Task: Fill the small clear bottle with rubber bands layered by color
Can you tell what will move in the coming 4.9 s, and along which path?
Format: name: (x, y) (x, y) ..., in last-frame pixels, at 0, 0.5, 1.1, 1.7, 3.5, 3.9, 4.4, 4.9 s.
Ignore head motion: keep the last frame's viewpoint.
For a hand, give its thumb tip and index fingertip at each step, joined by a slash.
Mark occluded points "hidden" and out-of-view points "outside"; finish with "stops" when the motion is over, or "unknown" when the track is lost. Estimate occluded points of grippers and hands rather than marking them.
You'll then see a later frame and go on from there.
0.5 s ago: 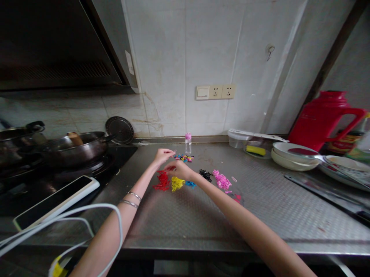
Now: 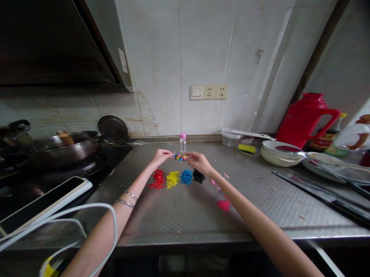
pink rubber band: (174, 156) (211, 170) hidden hidden hidden hidden hidden hidden
yellow rubber band: hidden hidden hidden hidden hidden (182, 164) (180, 165) (174, 170)
left hand: (174, 154)/(174, 155) (210, 171)/(211, 172) (202, 168)/(205, 166) (157, 161)/(159, 159) unknown
right hand: (189, 162)/(184, 155) (223, 157)/(221, 151) (222, 157)/(221, 150) (214, 164)/(210, 157) (195, 157)/(194, 156) (186, 164)/(184, 163) (188, 165)/(186, 163) (211, 162)/(208, 160)

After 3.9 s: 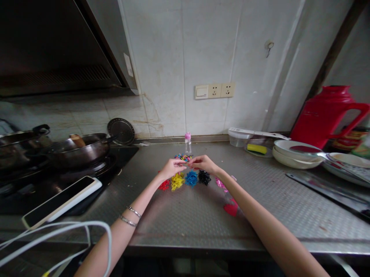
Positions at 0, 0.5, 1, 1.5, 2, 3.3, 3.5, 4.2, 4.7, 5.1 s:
yellow rubber band: (187, 165) (185, 166) (179, 171) hidden hidden hidden hidden hidden hidden hidden
left hand: (187, 168)/(188, 163) (185, 167)/(186, 167) (179, 172)/(179, 172) (179, 174)/(180, 173) (176, 165)/(177, 165) (187, 159)/(187, 160) (188, 160)/(188, 160) (191, 172)/(192, 172) (179, 158)/(180, 161) (170, 157)/(172, 161)
right hand: (191, 165)/(189, 164) (193, 166)/(191, 165) (218, 163)/(215, 161) (219, 161)/(216, 161) (218, 161)/(214, 161) (216, 162)/(212, 162) (216, 162)/(212, 162) (215, 163)/(211, 164) (214, 162)/(210, 162) (209, 164)/(205, 163)

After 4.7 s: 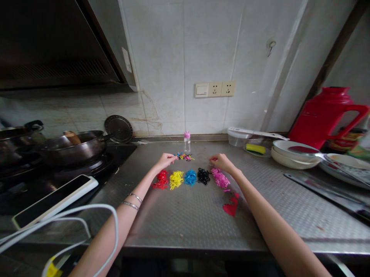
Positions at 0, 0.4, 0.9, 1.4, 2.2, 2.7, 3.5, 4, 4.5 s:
left hand: (178, 157)/(179, 160) (169, 156)/(170, 160) (169, 157)/(170, 161) (169, 158)/(170, 162) (169, 158)/(170, 161) (170, 159)/(170, 162) (179, 158)/(178, 156) (178, 154)/(178, 154) (180, 151)/(179, 152)
right hand: (213, 162)/(209, 161) (208, 164)/(204, 162) (192, 160)/(190, 160) (190, 159)/(189, 159) (207, 161)/(206, 164) (215, 166)/(211, 167) (216, 163)/(212, 164) stops

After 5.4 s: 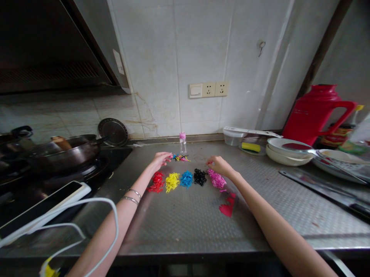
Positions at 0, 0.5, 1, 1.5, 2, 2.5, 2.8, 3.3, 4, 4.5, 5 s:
pink rubber band: hidden hidden hidden (186, 158) (191, 157) (196, 156) (210, 166) hidden hidden hidden hidden
red rubber band: hidden hidden hidden hidden hidden hidden hidden hidden (184, 157) (187, 156) (159, 173)
left hand: (173, 154)/(173, 154) (178, 155)/(179, 155) (183, 157)/(184, 156) (184, 159)/(185, 158) (182, 159)/(184, 158) (172, 158)/(173, 158) (170, 157)/(171, 158) (177, 153)/(177, 153) (182, 156)/(182, 156) (175, 152)/(176, 152) (166, 147)/(167, 146)
right hand: (211, 165)/(207, 166) (193, 157)/(191, 155) (186, 157)/(183, 156) (186, 159)/(184, 157) (191, 158)/(189, 154) (199, 157)/(196, 155) (212, 164)/(209, 164) (194, 158)/(193, 155) (188, 157)/(186, 157) (191, 158)/(188, 157) (164, 173)/(158, 175)

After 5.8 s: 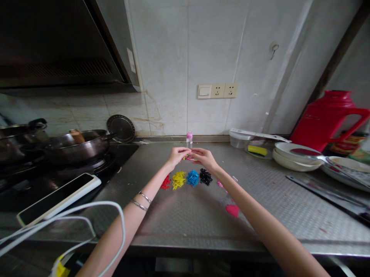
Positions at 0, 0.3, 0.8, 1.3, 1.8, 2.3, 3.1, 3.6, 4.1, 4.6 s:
left hand: (190, 151)/(191, 151) (198, 155)/(199, 154) (192, 153)/(192, 153) (185, 158)/(186, 157) (184, 158)/(185, 159) (186, 155)/(185, 156) (184, 171)/(185, 172) (180, 167)/(181, 168) (181, 166)/(182, 168) (178, 156)/(179, 157)
right hand: (191, 154)/(189, 150) (201, 156)/(199, 154) (222, 170)/(218, 167) (222, 166)/(218, 166) (222, 168)/(217, 167) (222, 169)/(217, 169) (221, 170)/(216, 170) (210, 160)/(205, 159) (198, 161)/(194, 158) (196, 155)/(192, 154)

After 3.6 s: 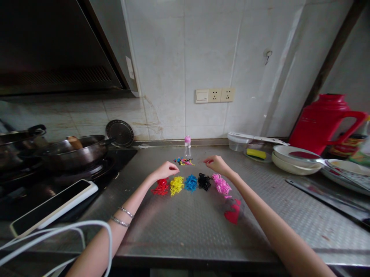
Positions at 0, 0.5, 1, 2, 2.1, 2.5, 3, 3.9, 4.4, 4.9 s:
red rubber band: hidden hidden (191, 157) (193, 148) (194, 148) (201, 145) (192, 144) (208, 151) (208, 154) (168, 168)
blue rubber band: hidden hidden hidden hidden hidden hidden (189, 141) (194, 165) (194, 173) hidden
left hand: (178, 172)/(180, 173) (179, 171)/(180, 173) (176, 160)/(177, 162) (175, 159)/(176, 161) (175, 159)/(176, 161) (175, 154)/(176, 155) (190, 143)/(190, 143) (191, 165)/(195, 166) (191, 173)/(195, 172) (172, 147)/(173, 148)
right hand: (208, 165)/(203, 163) (196, 165)/(193, 162) (195, 160)/(190, 158) (196, 153)/(191, 152) (199, 151)/(194, 150) (204, 148)/(200, 147) (195, 149)/(190, 146) (210, 151)/(208, 153) (209, 154)/(208, 156) (171, 170)/(171, 170)

